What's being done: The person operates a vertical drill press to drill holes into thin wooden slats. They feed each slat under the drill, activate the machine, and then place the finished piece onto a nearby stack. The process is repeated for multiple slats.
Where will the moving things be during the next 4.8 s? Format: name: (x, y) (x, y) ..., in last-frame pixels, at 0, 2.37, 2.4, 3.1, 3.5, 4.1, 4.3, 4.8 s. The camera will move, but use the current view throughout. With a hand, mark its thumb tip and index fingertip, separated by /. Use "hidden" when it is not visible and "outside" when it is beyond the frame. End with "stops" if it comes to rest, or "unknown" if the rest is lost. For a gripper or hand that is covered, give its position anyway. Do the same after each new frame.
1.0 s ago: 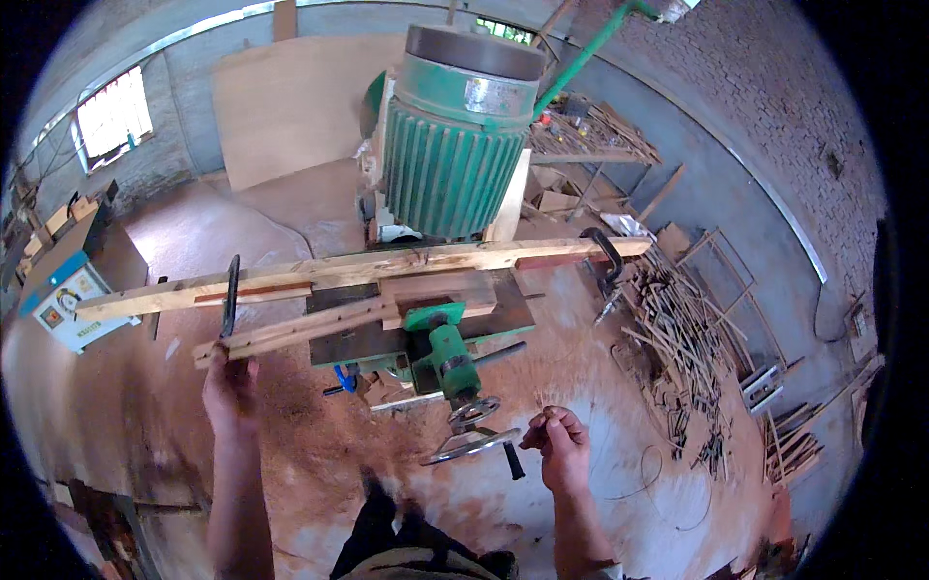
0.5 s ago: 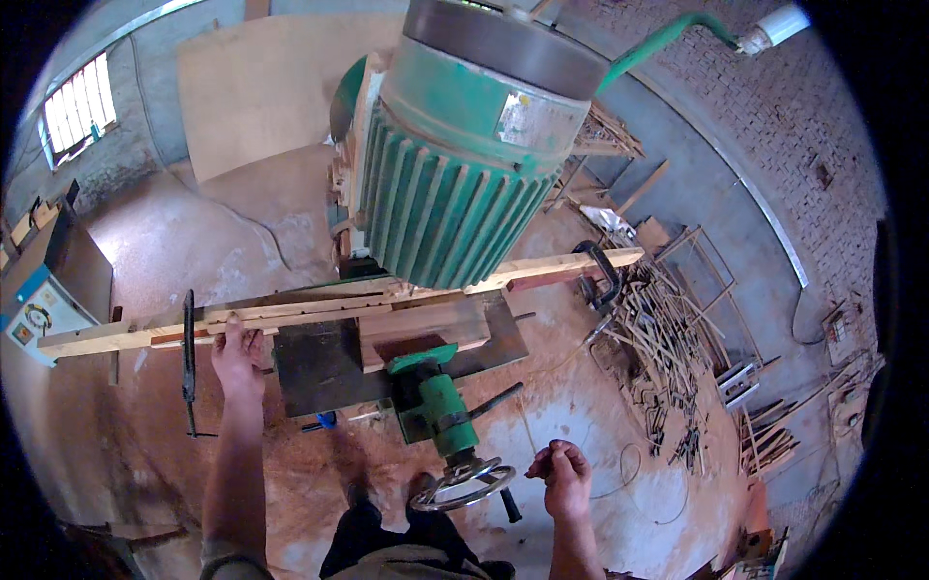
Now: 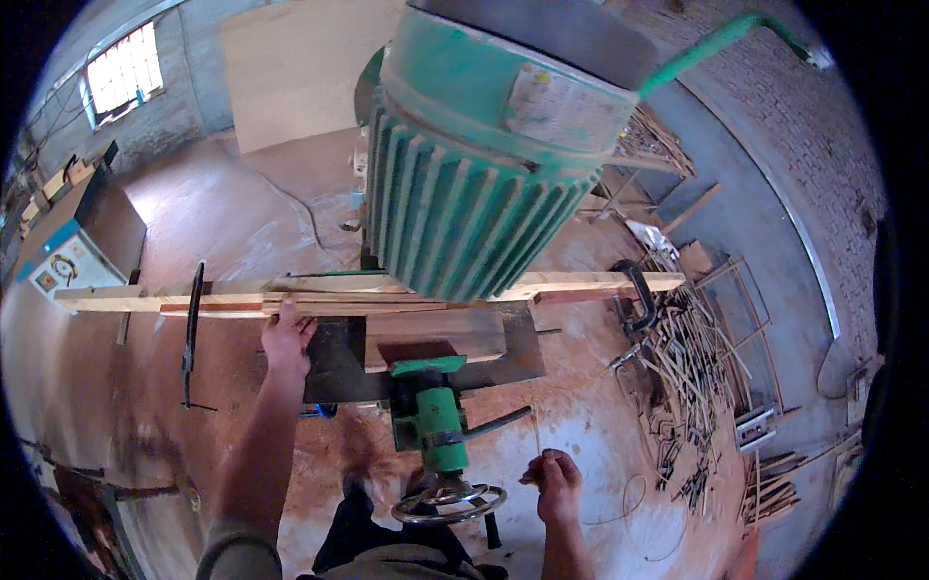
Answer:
brownish wooden slat with holes: (363, 306) (376, 308) (374, 309) (369, 305) (374, 305) (382, 304) (375, 300) (479, 302)
green feed lever with white grip: (733, 32) (779, 256) (777, 262) (690, 377) (664, 389) (745, 25) stops
black vise clamp lever: (496, 423) (496, 423) (496, 423) (496, 423) (496, 423) (496, 423) (367, 429) (493, 426)
left hand: (289, 296)/(293, 303) (306, 309)/(313, 311) (305, 309)/(312, 311) (303, 310)/(310, 311) (299, 311)/(309, 314) (288, 315)/(287, 311) (284, 314)/(283, 309) (347, 307)/(343, 311)

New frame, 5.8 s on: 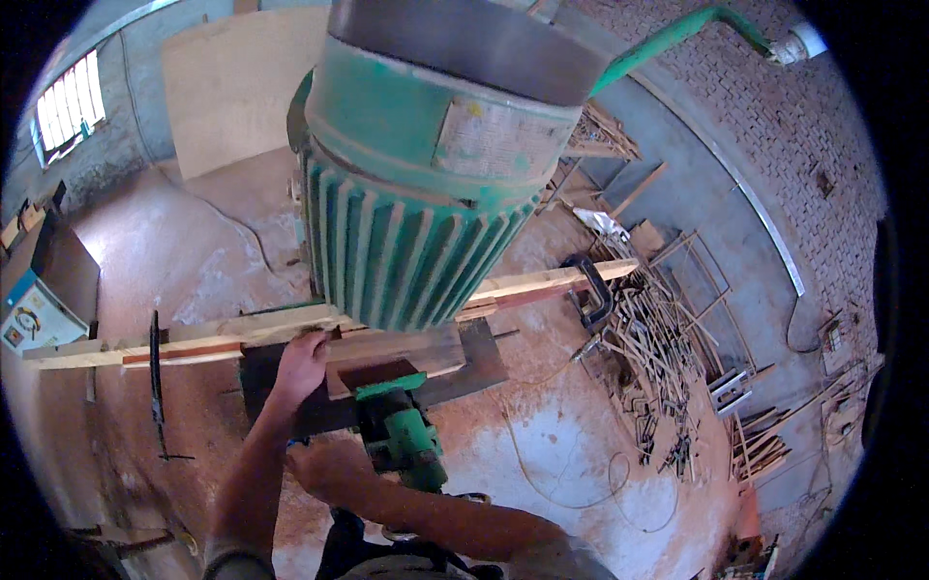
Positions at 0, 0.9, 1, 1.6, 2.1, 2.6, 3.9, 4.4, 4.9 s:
brownish wooden slat with holes: (450, 316) (459, 317) (459, 317) (459, 317) (459, 317) (459, 317) (500, 292) (395, 537) hidden
green feed lever with white grip: (694, 22) (732, 94) (732, 148) (698, 329) (635, 386) (723, 224) (537, 71) stops
black vise clamp lever: (331, 464) (350, 464) (350, 464) (350, 464) (350, 464) (345, 462) (477, 431) hidden hidden
left hand: (325, 349)/(324, 343) (299, 403)/(298, 393) (301, 403)/(299, 393) (301, 402)/(302, 392) (298, 402)/(299, 393) (280, 433)/(286, 424) (393, 503)/(368, 469) outside unknown

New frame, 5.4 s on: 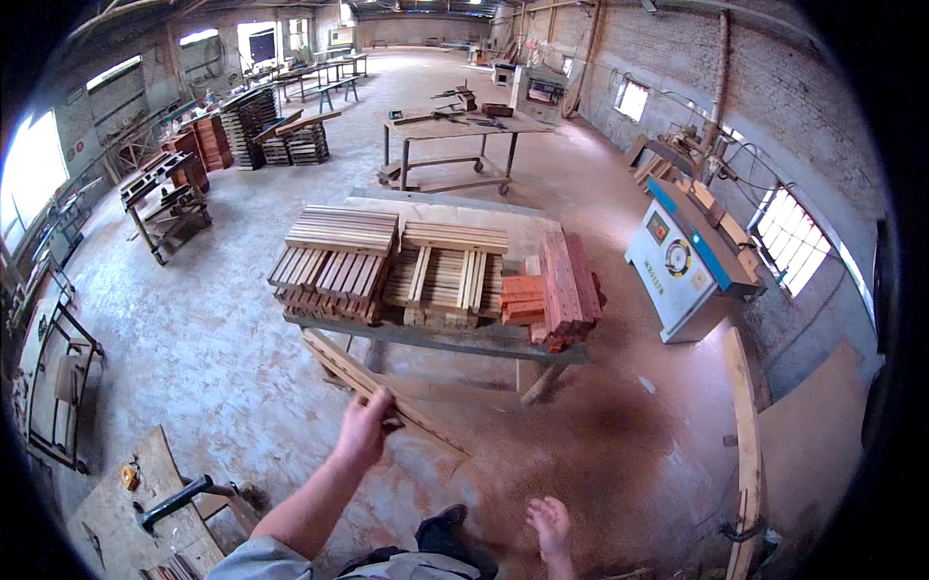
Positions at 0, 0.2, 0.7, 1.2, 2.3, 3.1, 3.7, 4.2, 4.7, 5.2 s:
brownish wooden slat with holes: (385, 397) (354, 347) (355, 291) (353, 286) (328, 272) (329, 267) (329, 260) (326, 260) (331, 251) (331, 251)
pale wooden slat with holes: (453, 246) (453, 246) (453, 246) (453, 246) (453, 246) (453, 246) (453, 246) (453, 246) (451, 248) (473, 255)
left hand: (385, 392)/(389, 395) (346, 328)/(351, 334) (343, 272)/(326, 279) (351, 273)/(341, 280) (307, 264)/(321, 261) (305, 256)/(313, 259) (310, 255)/(315, 258) (307, 259)/(312, 267) (435, 244)/(442, 254) (452, 254)/(453, 255)
right hand: (535, 513)/(542, 500) (551, 509)/(548, 508) (549, 492)/(544, 494) (533, 445)/(530, 449) (537, 456)/(534, 459) (538, 452)/(534, 457) (534, 442)/(531, 450) (528, 455)/(522, 460) (527, 469)/(521, 474) (500, 531)/(495, 532)

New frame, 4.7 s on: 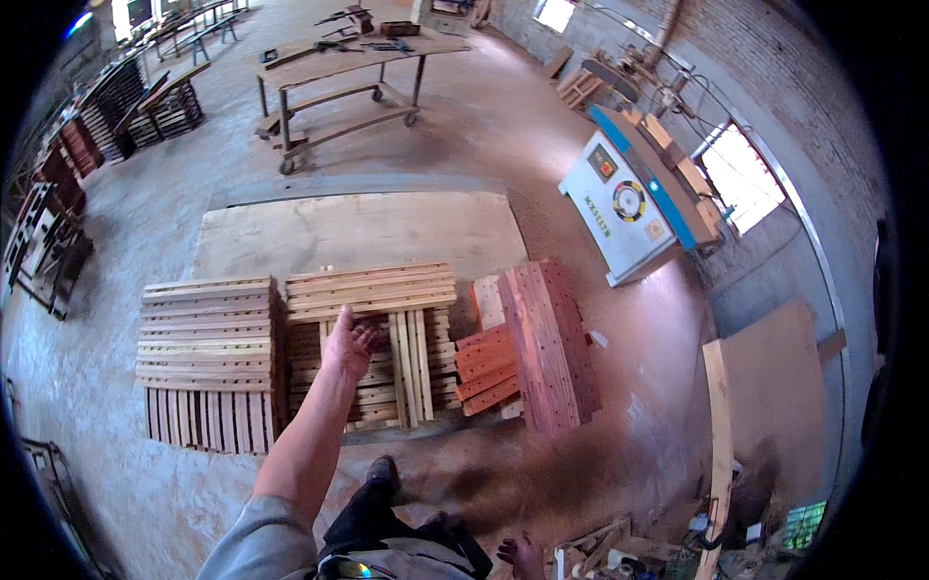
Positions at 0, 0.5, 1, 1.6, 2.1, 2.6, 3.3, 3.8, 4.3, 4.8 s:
pale wooden slat with holes: (372, 309) (420, 374) outside outside (702, 571) (692, 575) outside stops
left hand: (345, 306)/(358, 312) (384, 376)/(385, 370) (597, 578)/(595, 570) outside (715, 548)/(713, 547) (708, 552)/(704, 551) (696, 570)/(690, 570) (694, 568)/(692, 565) stops
right hand: (518, 535)/(511, 537) outside/(497, 579) outside outside outside outside outside outside unknown

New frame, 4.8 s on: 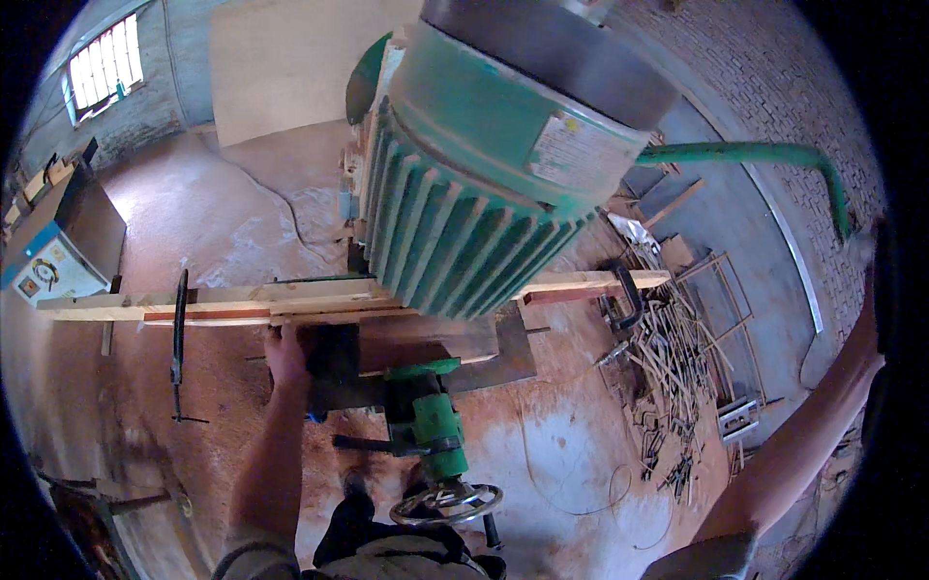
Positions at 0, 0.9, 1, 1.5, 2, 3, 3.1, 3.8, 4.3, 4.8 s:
pale wooden slat with holes: (363, 312) (366, 314) (366, 313) (368, 314) (359, 314) (472, 304) (468, 302) (481, 306) (495, 306) (495, 306)
green feed lever with white grip: (777, 152) (704, 363) (688, 368) (676, 379) (603, 114) (603, 114) (603, 114) (603, 114) (603, 114) (775, 111)
black vise clamp lever: (369, 444) (369, 444) (369, 444) (369, 444) (369, 444) (369, 444) (369, 444) (478, 424) (369, 440) (369, 440)
left hand: (287, 315)/(288, 312) (288, 313)/(286, 312) (287, 313)/(286, 311) (286, 316)/(285, 313) (270, 317)/(269, 319) (343, 310)/(334, 310) (344, 309)/(336, 306) (367, 320)/(366, 315) (302, 376)/(302, 368) (318, 375)/(317, 369)
right hand: (797, 284)/(798, 283) (746, 535)/(741, 513) (726, 538)/(724, 513) (711, 539)/(717, 509) (699, 323)/(679, 285) (530, 357)/(520, 358) (518, 334)/(507, 334) (515, 387)/(484, 394) (642, 252)/(638, 242) unknown

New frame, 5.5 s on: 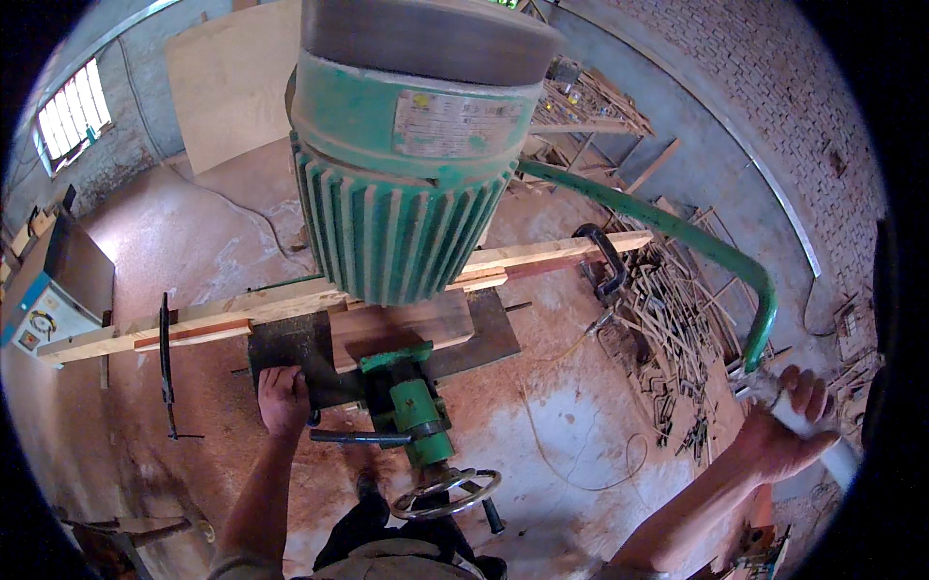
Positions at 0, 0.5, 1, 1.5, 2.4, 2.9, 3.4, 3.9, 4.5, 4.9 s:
pale wooden slat with holes: (459, 284) (459, 284) (459, 284) (459, 284) (538, 280) outside hidden hidden hidden hidden
green feed lever with white grip: (718, 252) (650, 335) (742, 239) (571, 63) (571, 63) (571, 63) hidden hidden hidden hidden
black vise clamp lever: (357, 436) (357, 436) (364, 432) (395, 413) (486, 408) hidden hidden hidden hidden hidden
left hand: (296, 377)/(296, 370) (294, 379)/(295, 371) (291, 390)/(291, 380) (349, 390)/(387, 351) (400, 536)/(362, 504) outside unknown
right hand: (831, 444)/(814, 426) (707, 510)/(709, 474) (840, 412)/(838, 366) (521, 275)/(512, 280) (605, 255)/(587, 253) outside outside outside outside outside

